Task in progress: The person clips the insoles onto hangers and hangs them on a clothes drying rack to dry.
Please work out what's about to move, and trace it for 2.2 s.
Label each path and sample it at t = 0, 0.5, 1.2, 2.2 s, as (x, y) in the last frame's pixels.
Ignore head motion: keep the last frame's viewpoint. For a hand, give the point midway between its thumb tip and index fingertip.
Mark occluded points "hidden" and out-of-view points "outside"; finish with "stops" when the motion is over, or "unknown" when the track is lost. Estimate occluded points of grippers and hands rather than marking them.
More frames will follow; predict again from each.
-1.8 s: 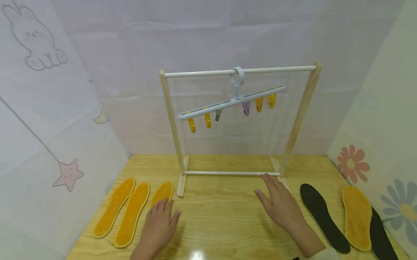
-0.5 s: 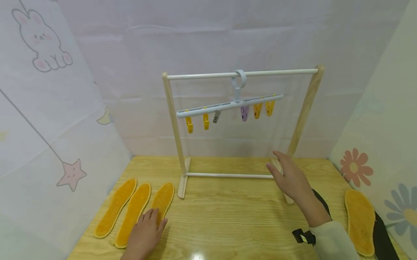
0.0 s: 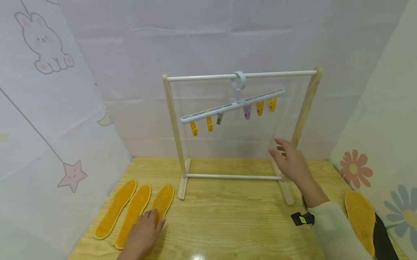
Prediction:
orange fleece insole: (161, 204) (161, 204) (161, 204) (155, 211)
right hand: (277, 144) (280, 132) (279, 117) (276, 105)

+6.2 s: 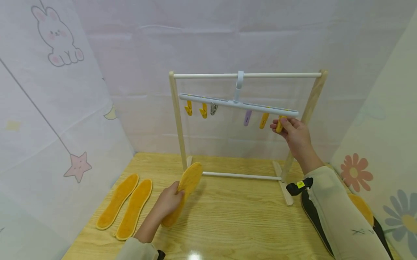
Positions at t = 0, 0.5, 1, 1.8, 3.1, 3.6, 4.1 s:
orange fleece insole: (184, 193) (190, 191) (196, 190) (203, 190) (220, 187) (222, 186) (227, 187)
left hand: (188, 191) (193, 190) (199, 190) (207, 188) (222, 187) (225, 187) (230, 187)

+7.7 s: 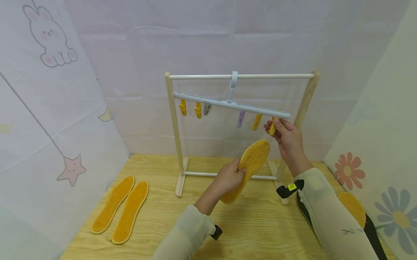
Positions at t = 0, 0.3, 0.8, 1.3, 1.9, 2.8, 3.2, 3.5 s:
orange fleece insole: (247, 170) (248, 169) (249, 168) (251, 166) (253, 165) (255, 163) stops
left hand: (250, 169) (251, 168) (253, 166) (254, 166) (255, 164) (258, 160) stops

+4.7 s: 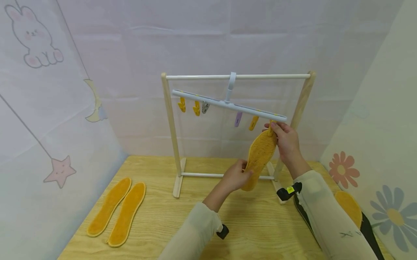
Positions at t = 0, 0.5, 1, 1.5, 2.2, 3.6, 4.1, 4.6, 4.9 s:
orange fleece insole: (127, 214) (127, 214) (127, 214) (127, 214) (127, 214) (127, 214) (129, 228) (129, 227) hidden
left hand: (256, 168) (248, 178) (240, 180) (226, 183) (191, 186) (144, 209) (133, 218) (129, 225) unknown
right hand: (275, 122) (275, 122) (276, 123) (276, 123) (279, 125) (288, 130) (278, 128) (270, 126) unknown

